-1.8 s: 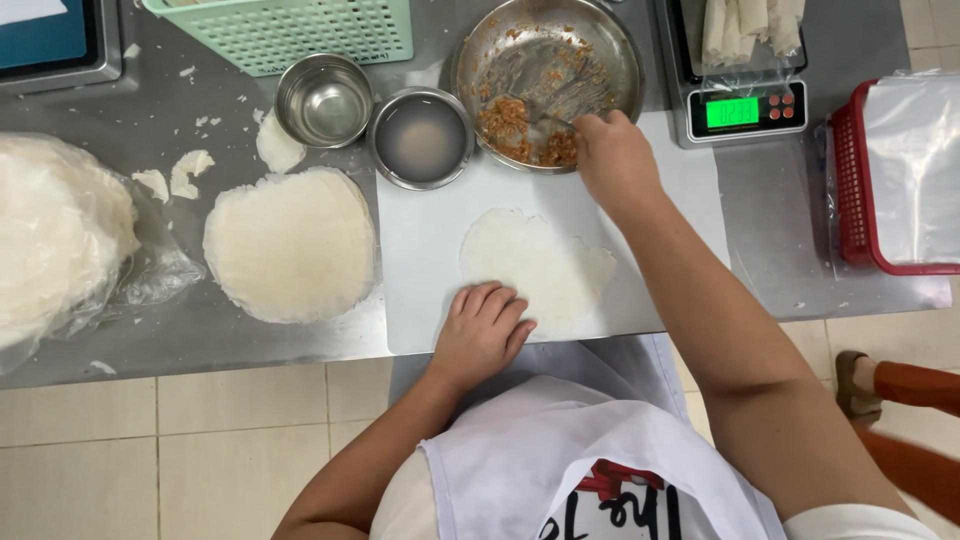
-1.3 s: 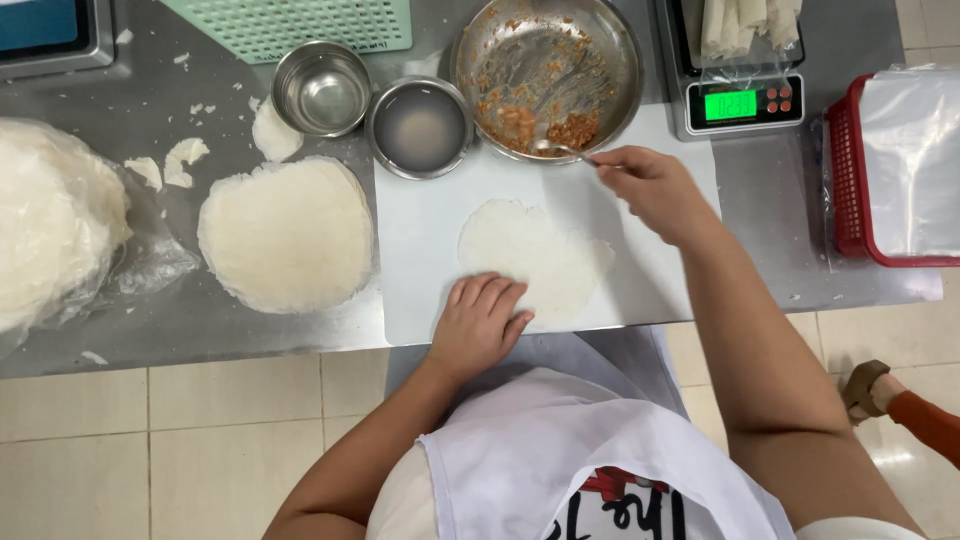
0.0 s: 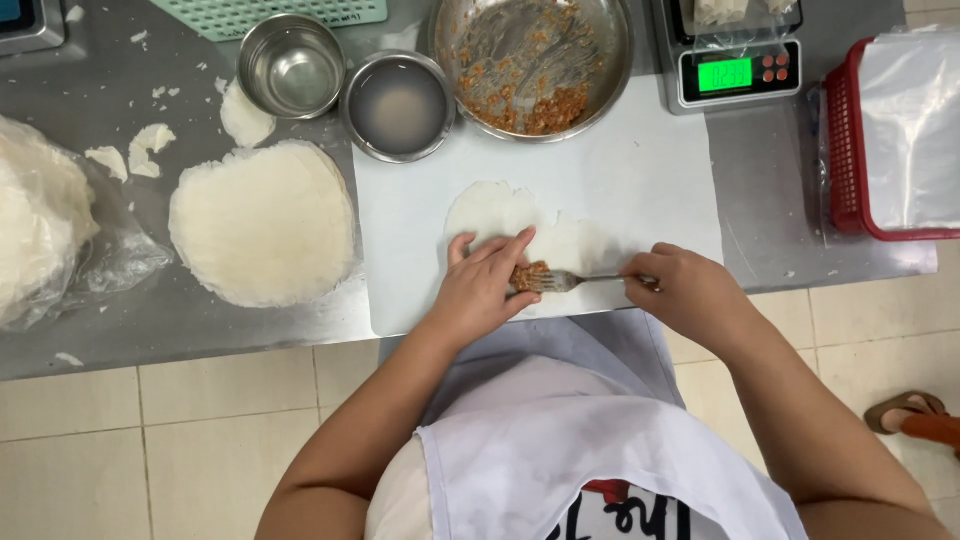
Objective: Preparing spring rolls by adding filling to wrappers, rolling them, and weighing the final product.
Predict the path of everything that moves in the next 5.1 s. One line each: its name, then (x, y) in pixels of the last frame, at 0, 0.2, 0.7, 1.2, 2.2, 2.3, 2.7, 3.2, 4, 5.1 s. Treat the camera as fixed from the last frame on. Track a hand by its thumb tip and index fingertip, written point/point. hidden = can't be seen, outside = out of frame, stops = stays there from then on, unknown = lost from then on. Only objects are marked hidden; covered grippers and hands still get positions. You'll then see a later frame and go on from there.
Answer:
metal fork: (588, 279) (579, 276) (575, 84) (560, 108) stops
thin white wrapper / short spring roll: (533, 247) (533, 247) (533, 247) (533, 247) (513, 255) (512, 257) (492, 246) (512, 250) (507, 250) (495, 242)
left hand: (534, 298)/(531, 229) (526, 307)/(518, 240) (548, 318)/(551, 243) (493, 331)/(484, 269) (519, 287)/(510, 239) (518, 285)/(507, 237) (480, 233)/(487, 186) (522, 289)/(517, 248) (512, 293)/(528, 265) (482, 274)/(494, 254)
right hand: (628, 285)/(629, 278) (620, 287)/(622, 276) (615, 139)/(603, 114) (583, 284)/(568, 275) (528, 272)/(512, 252) (530, 269)/(517, 245) (492, 273)/(494, 234) (524, 290)/(516, 263) (535, 290)/(533, 272) (509, 274)/(499, 258)

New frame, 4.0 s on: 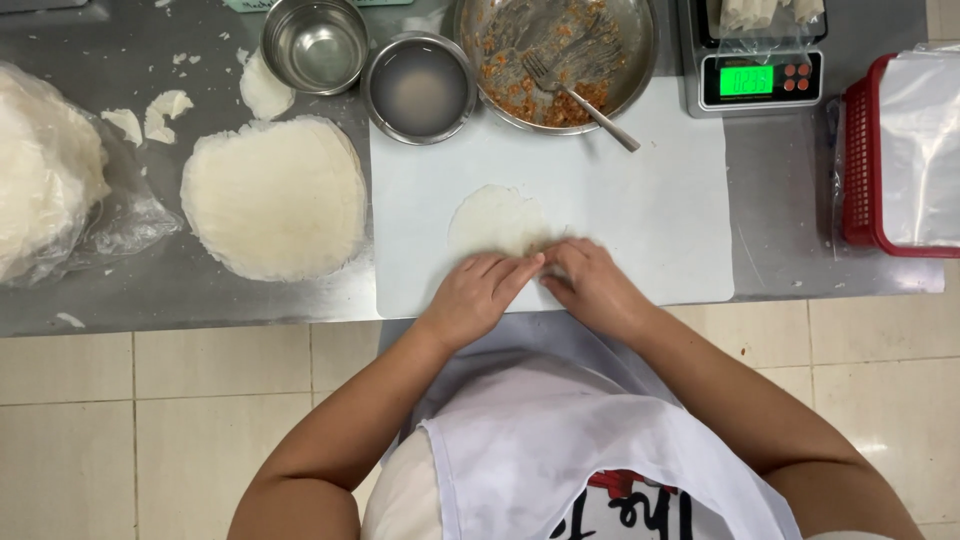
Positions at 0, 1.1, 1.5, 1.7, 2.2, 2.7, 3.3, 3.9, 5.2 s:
left hand: (521, 282)/(539, 254) (491, 262)/(504, 242) (470, 267)/(481, 243) (503, 264)/(519, 249) (520, 264)/(523, 244) (518, 264)/(523, 244) (517, 261)/(522, 239) (518, 265)/(521, 220) (516, 237)/(508, 228)
right hand: (542, 282)/(542, 264) (517, 264)/(509, 248) (519, 265)/(512, 250) (519, 266)/(518, 258) (538, 224)/(535, 209) (495, 193)/(493, 179) (579, 250)/(569, 241) (539, 277)/(547, 244) (539, 227)/(536, 213)

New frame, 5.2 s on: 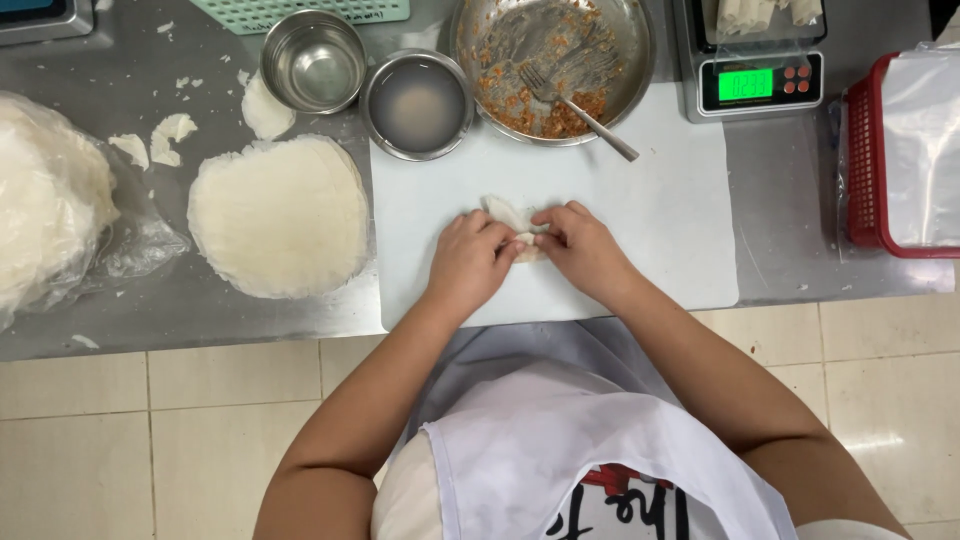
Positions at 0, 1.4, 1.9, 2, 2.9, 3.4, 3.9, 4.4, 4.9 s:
thin white wrapper / short spring roll: (522, 237) hidden (511, 261) stops
left hand: (518, 249)/(510, 240) (500, 247)/(520, 227) (507, 290)/(522, 276) (503, 292)/(518, 275) (504, 293)/(517, 277) (500, 290)/(518, 270) (491, 290)/(516, 272) (501, 292)/(519, 272) (501, 292)/(518, 274)
right hand: (541, 238)/(538, 224) (425, 170)/(426, 127) (547, 283)/(516, 259) (541, 281)/(521, 246) (513, 280)/(496, 256) (463, 203)/(447, 174) (497, 135)/(449, 125) (522, 183)/(475, 147) (508, 269)/(491, 241)

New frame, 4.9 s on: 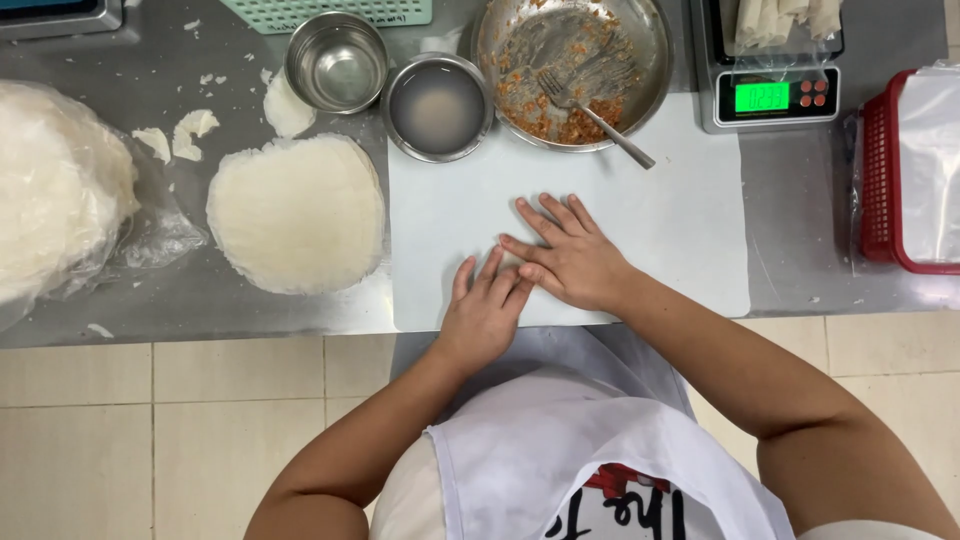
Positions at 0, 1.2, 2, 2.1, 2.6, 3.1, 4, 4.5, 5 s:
thin white wrapper / short spring roll: (522, 267) (528, 270) (528, 270) (527, 271) (521, 273) (519, 280) (521, 271) (517, 262) (515, 248)
left hand: (514, 295)/(531, 277) (515, 297)/(533, 276) (515, 297)/(534, 273) (517, 298)/(534, 274) (518, 295)/(530, 278) (516, 302)/(505, 268) (509, 276)/(508, 268) (510, 278)/(511, 264) (500, 243)/(499, 243)
right hand: (521, 272)/(505, 244) (533, 251)/(513, 221) (570, 288)/(549, 253) (564, 290)/(546, 258) (526, 282)/(508, 257) (542, 296)/(533, 287) (542, 274)/(536, 268) (530, 272)/(525, 257) (533, 243)/(522, 235)

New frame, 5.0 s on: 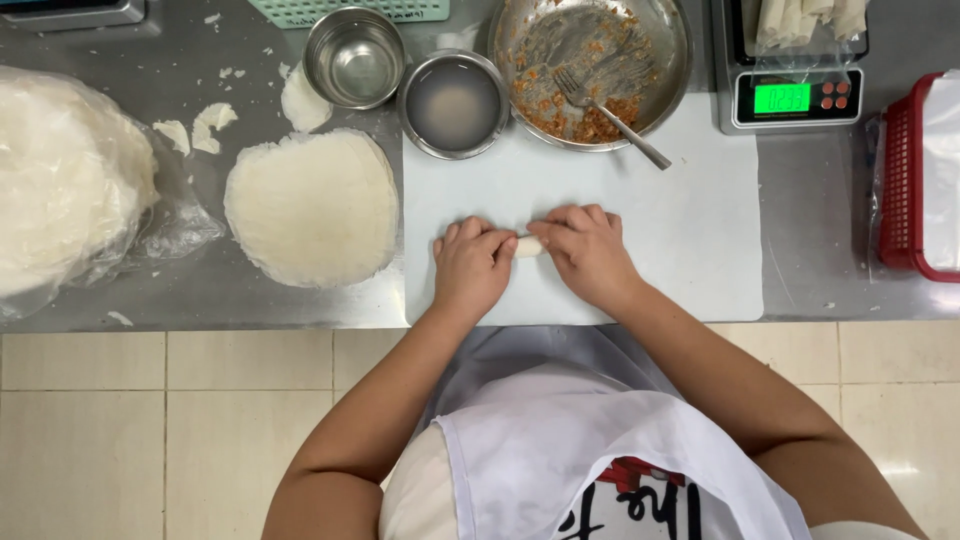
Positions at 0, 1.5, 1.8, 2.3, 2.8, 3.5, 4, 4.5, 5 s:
thin white wrapper / short spring roll: (526, 246) (553, 248) (555, 254) (572, 260) (590, 284) (719, 180) outside (788, 5) (788, 5)
left hand: (512, 240)/(511, 240) (544, 262)/(540, 232) (559, 267)/(548, 228) (572, 281)/(549, 230) (598, 301)/(600, 270) (531, 281)/(489, 219) (508, 269)/(480, 232) stops
right hand: (544, 241)/(533, 232) (560, 266)/(560, 232) (560, 272)/(559, 237) (574, 278)/(581, 242) (584, 300)/(598, 260) (722, 193)/(726, 183) outside outside outside

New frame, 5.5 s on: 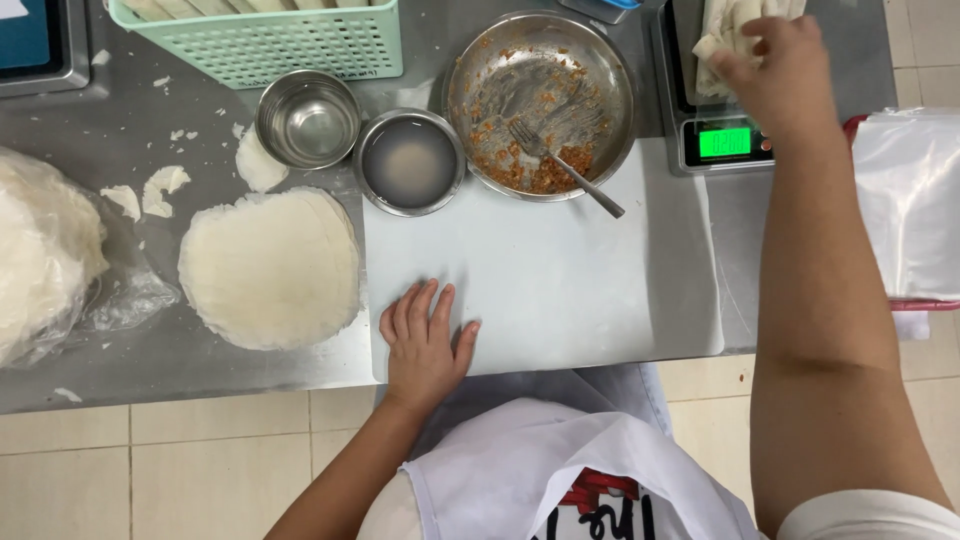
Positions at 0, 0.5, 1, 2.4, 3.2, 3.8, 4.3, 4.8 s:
metal fork: (566, 166) (566, 166) (566, 166) (566, 166) (609, 149) (624, 139) (594, 149) (599, 199)
thin white wrapper / short spring roll: (715, 56) (818, 23) (797, 212) (777, 254) hidden hidden hidden hidden
thin round white wrapper: (270, 268) (270, 268) (270, 268) (194, 261) (505, 315) stops
left hand: (473, 321)/(449, 290) (473, 320)/(449, 289) (475, 322)/(449, 289) (187, 276)/(191, 281) (527, 344)/(509, 333) (520, 231)/(508, 216) (469, 198)/(491, 192) (478, 246)/(464, 217)
right hand: (719, 54)/(746, 34) (835, 23)/outside (809, 224)/(799, 251) (518, 315)/(513, 296) (662, 150)/(637, 130) (676, 124)/(656, 126) (646, 145)/(623, 146) (651, 203)/(640, 199)

